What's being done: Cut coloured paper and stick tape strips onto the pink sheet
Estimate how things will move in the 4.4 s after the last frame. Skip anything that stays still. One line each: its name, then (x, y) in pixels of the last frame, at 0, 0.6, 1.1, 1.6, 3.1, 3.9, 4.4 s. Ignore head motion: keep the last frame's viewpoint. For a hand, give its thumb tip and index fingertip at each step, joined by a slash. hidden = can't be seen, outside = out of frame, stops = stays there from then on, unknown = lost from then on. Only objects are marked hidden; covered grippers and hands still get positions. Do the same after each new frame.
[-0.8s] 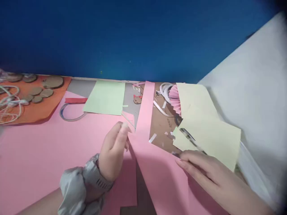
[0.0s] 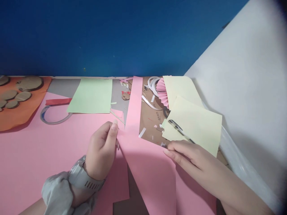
pink paper sheet with a pointed end: (164, 179) (164, 179) (164, 179) (164, 179) (163, 182) (171, 186) (168, 187)
left hand: (115, 125)/(113, 142) (115, 124)/(114, 141) (115, 124)/(114, 141) (123, 126)/(126, 139) (118, 125)/(117, 143) (129, 129)/(126, 137) (134, 136)/(109, 147)
right hand: (167, 149)/(178, 164) (168, 149)/(177, 164) (169, 149)/(173, 163) (168, 149)/(178, 165) (167, 152)/(174, 166) (165, 148)/(175, 160) (165, 148)/(173, 158)

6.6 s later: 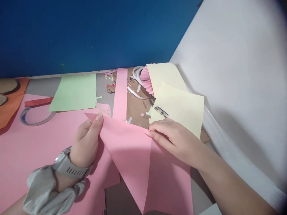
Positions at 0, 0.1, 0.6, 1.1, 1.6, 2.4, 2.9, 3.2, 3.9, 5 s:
pink paper sheet with a pointed end: (147, 164) (147, 163) (146, 163) (148, 159) (144, 154) (141, 142) (145, 134) (150, 133) (141, 154) (148, 169)
right hand: (150, 130)/(157, 140) (150, 129)/(159, 139) (149, 127)/(161, 135) (150, 122)/(160, 131) (152, 116)/(159, 126) (160, 109)/(166, 121) (166, 104)/(169, 115) (168, 101)/(172, 113) (148, 123)/(159, 132) (144, 134)/(157, 139)

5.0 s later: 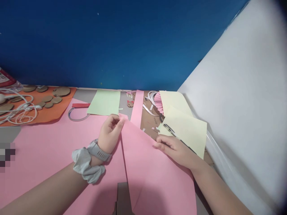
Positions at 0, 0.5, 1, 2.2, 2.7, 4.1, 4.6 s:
pink paper sheet with a pointed end: (156, 170) (156, 171) (156, 168) (154, 146) (153, 138) (157, 144) (160, 163)
left hand: (123, 118)/(121, 124) (118, 116)/(114, 126) unknown
right hand: (155, 143)/(165, 150) (154, 144)/(164, 151) (156, 142)/(165, 148) (168, 126)/(165, 131) (164, 133)/(158, 132) (166, 134)/(160, 130) (170, 147)/(161, 139)

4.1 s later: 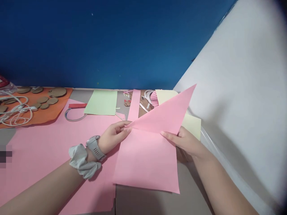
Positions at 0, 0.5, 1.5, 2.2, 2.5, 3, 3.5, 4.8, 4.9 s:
pink paper sheet with a pointed end: (153, 140) (156, 158) (153, 139) (157, 160) (156, 158) (143, 149) (145, 162) (148, 182) (148, 183)
left hand: (133, 128)/(137, 125) (132, 134)/(137, 133) (132, 129)/(137, 137) (129, 134)/(133, 133) (134, 135)/(132, 133) (131, 123)/(129, 127) (135, 128)/(133, 132) (143, 145)/(134, 152) (142, 146)/(132, 152)
right hand: (162, 131)/(156, 127) (165, 142)/(157, 135) (163, 132)/(154, 129) (168, 131)/(167, 134) (171, 126)/(169, 134) (158, 139)/(156, 137) (150, 141)/(154, 146) (143, 148)/(157, 155) (143, 149)/(157, 156)

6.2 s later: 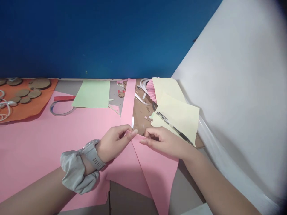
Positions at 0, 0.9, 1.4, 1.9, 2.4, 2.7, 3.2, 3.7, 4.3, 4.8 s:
pink paper sheet with a pointed end: (146, 167) (143, 162) (140, 159) (136, 148) (140, 111) (139, 106) (148, 121) (150, 132) (151, 147) (144, 138)
left hand: (137, 132)/(131, 140) (131, 124)/(124, 131) (127, 120)/(120, 126) (119, 113)/(118, 118) (105, 107)/(123, 110) (134, 125)/(129, 130) (138, 134)/(121, 138) (137, 139)/(120, 140) (124, 117)/(122, 109) (130, 120)/(114, 132)
right hand: (141, 140)/(153, 144) (145, 135)/(155, 141) (149, 135)/(160, 140) (151, 134)/(158, 138) (166, 112)/(167, 119) (161, 112)/(163, 119) (166, 112)/(158, 119) (169, 109)/(161, 116) (157, 132)/(149, 125) (169, 112)/(161, 106)

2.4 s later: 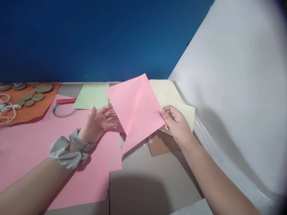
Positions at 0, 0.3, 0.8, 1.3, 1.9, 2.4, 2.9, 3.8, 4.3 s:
pink paper sheet with a pointed end: (135, 110) (133, 105) (142, 119) (145, 130) (145, 144) (139, 136) (139, 141) (141, 142) (136, 129)
left hand: (100, 105)/(118, 110) (129, 123)/(125, 129) (132, 132)/(117, 136) (133, 138)/(116, 139) (119, 115)/(118, 109) (125, 118)/(110, 131) (123, 117)/(118, 129) (121, 116)/(118, 127) (114, 111)/(114, 119)
right hand: (159, 110)/(162, 117) (154, 110)/(158, 117) (159, 110)/(153, 117) (162, 107)/(156, 114) (150, 129)/(143, 123) (163, 110)/(155, 105) (155, 111)/(158, 121) (156, 112)/(157, 120) (148, 117)/(152, 125)

